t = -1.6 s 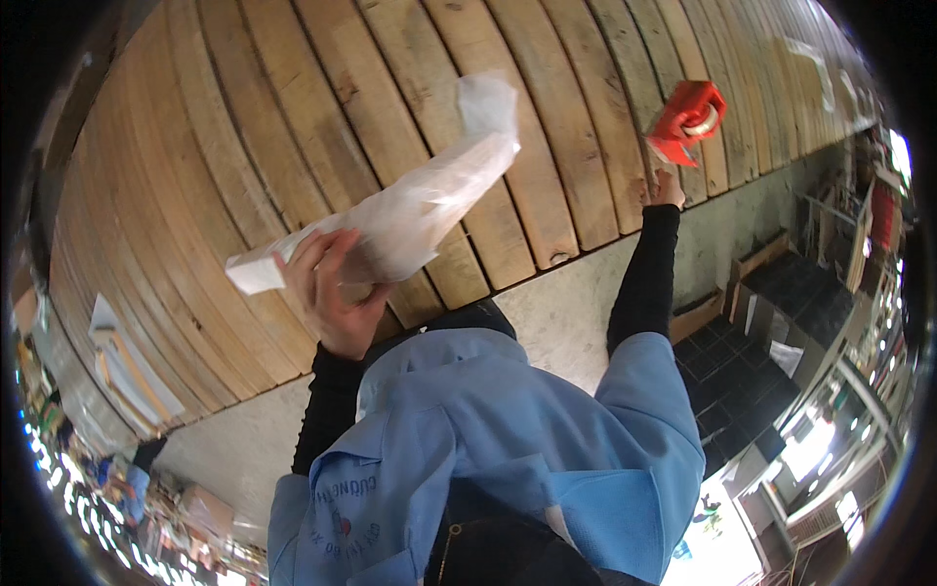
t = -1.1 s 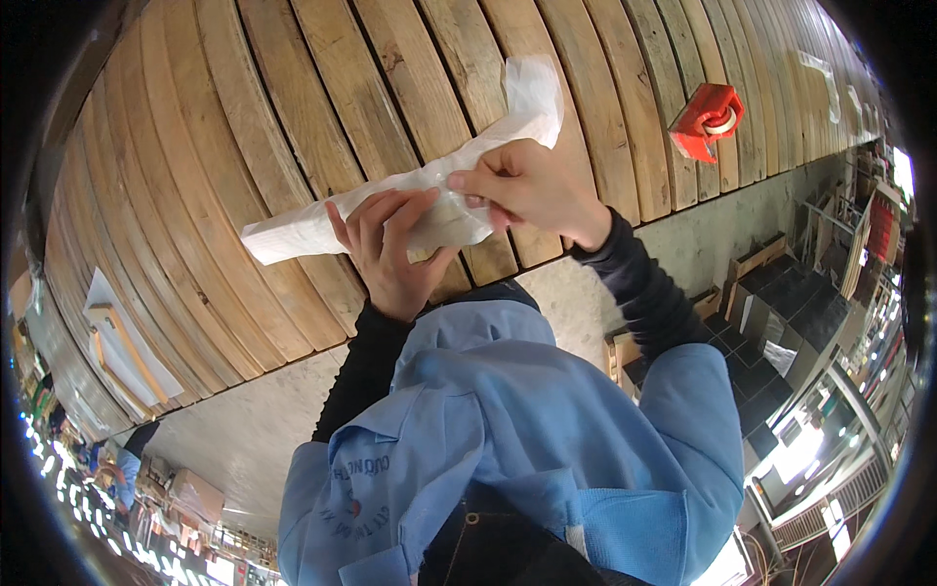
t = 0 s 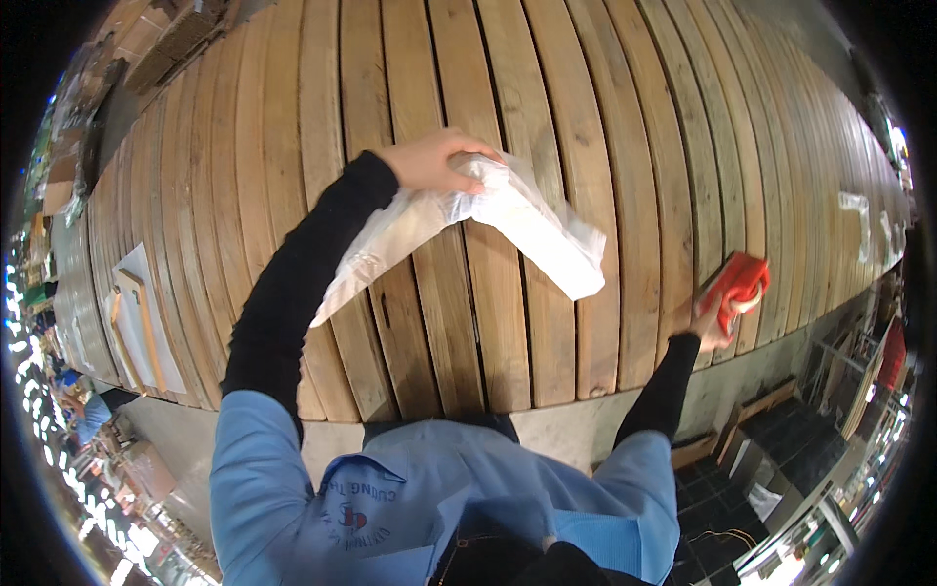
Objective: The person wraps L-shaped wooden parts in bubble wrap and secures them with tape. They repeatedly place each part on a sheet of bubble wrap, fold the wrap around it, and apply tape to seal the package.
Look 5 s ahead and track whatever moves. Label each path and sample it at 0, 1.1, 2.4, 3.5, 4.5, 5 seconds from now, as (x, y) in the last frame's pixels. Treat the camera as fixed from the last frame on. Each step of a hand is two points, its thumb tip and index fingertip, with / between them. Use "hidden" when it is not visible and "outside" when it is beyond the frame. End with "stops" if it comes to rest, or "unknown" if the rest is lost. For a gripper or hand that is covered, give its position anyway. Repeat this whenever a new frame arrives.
wrapped L-shaped wooden part: (468, 198) (409, 216) stops
red tape dispenser: (735, 289) (195, 385) (174, 329) stops
L-shaped wooden part: (114, 311) (114, 311) (114, 311) (92, 216) (84, 274) (84, 274)
L-shaped wooden part: (142, 297) (142, 297) (142, 297) (142, 297) (114, 295) (129, 328)
translucent white wrap sheet: hidden (125, 420) (98, 340) (104, 312) (109, 332) (103, 342)
left hand: (478, 197)/(496, 160) (294, 497)/(290, 511) (134, 335)/(130, 334) (140, 319)/(132, 300) (117, 316)/(130, 311) (121, 327)/(113, 319)
right hand: (714, 296)/(722, 330) (202, 389)/(215, 360) (141, 354)/(144, 350) (127, 214)/(117, 200) (138, 335)/(149, 342) (151, 373)/(159, 375)

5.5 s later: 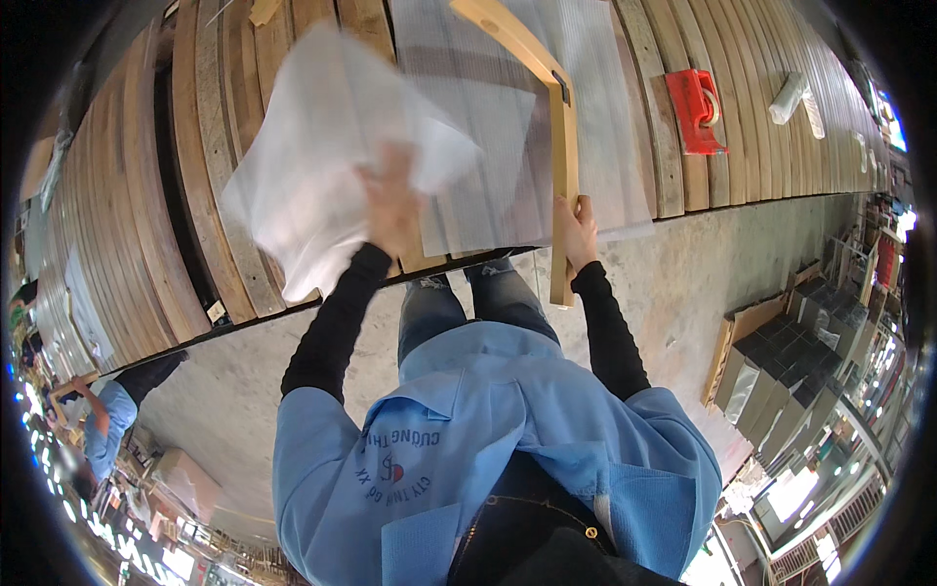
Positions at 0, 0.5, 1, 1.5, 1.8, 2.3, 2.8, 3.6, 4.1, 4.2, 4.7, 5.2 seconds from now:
L-shaped wooden part: (562, 103) (648, 128) (647, 174) (526, 231) (567, 208) (555, 151) (553, 163) (533, 172) (537, 167) (537, 167) (550, 167) (512, 149)
translucent white wrap sheet: (340, 158) (439, 166) (473, 151) (468, 137) (468, 137) (417, 146) (438, 158) (442, 170) (451, 169) (451, 171) (445, 189) (436, 202)
translucent white wrap sheet: (520, 125) (520, 125) (520, 125) (520, 125) (520, 125) (520, 125) (520, 125) (520, 125) (520, 125) (520, 125) (520, 125) (553, 128)
left hand: (423, 194)/(422, 168) (501, 181)/(467, 205) (490, 185)/(477, 143) (516, 236)/(552, 204) (539, 221)/(554, 177) (473, 249)/(470, 197) (498, 228)/(482, 178) (507, 105)/(512, 88) (495, 143)/(500, 141) (485, 165)/(490, 160) (495, 175)/(521, 147) (459, 190)/(483, 149)
right hand: (562, 200)/(571, 208) (633, 239)/(630, 242) (629, 278)/(622, 271) (630, 328)/(598, 259) (624, 245)/(616, 161) (618, 109)/(597, 111) (611, 103)/(592, 110) (554, 105)/(593, 115) (547, 156)/(542, 140) (547, 188)/(539, 166) (576, 198)/(579, 179) (583, 130)/(601, 111)

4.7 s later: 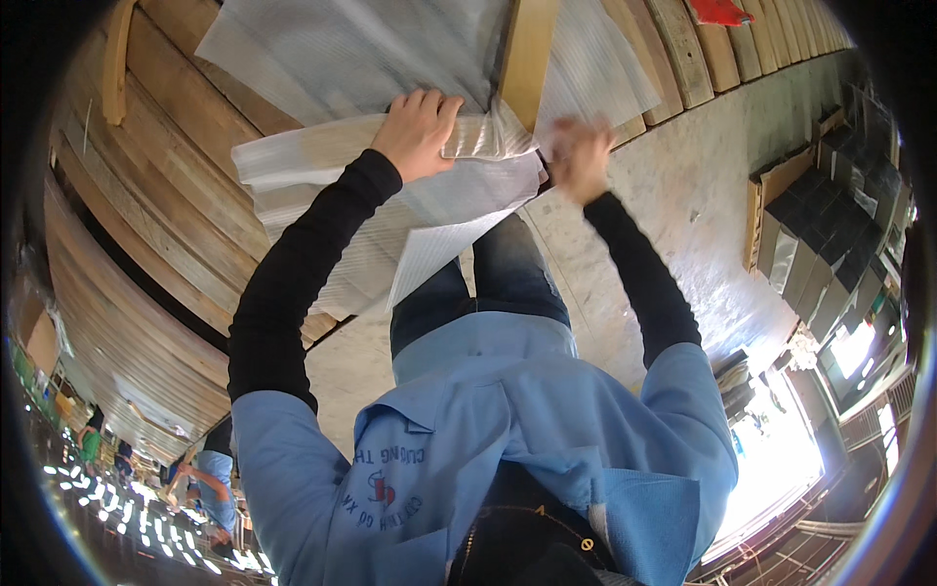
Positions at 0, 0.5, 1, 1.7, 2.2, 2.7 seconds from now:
L-shaped wooden part: (512, 114) (454, 119) (450, 124) (460, 145) (463, 134) (461, 147)
translucent white wrap sheet: (395, 205) (390, 233) (382, 241) (373, 236) (397, 238) (387, 240)
translucent white wrap sheet: (432, 51) (505, 51) (491, 44) (451, 47) (515, 15) outside
left hand: (448, 152)/(465, 107) (412, 195)/(417, 139) (416, 191)/(406, 137) (432, 183)/(384, 118) (473, 155)/(456, 135) (480, 167)/(475, 148)
right hand: (558, 141)/(554, 118) (539, 49)/(553, 17) (401, 78)/(350, 73) (517, 114)/(475, 111) (508, 116)/(480, 110) (423, 92)/(398, 77)

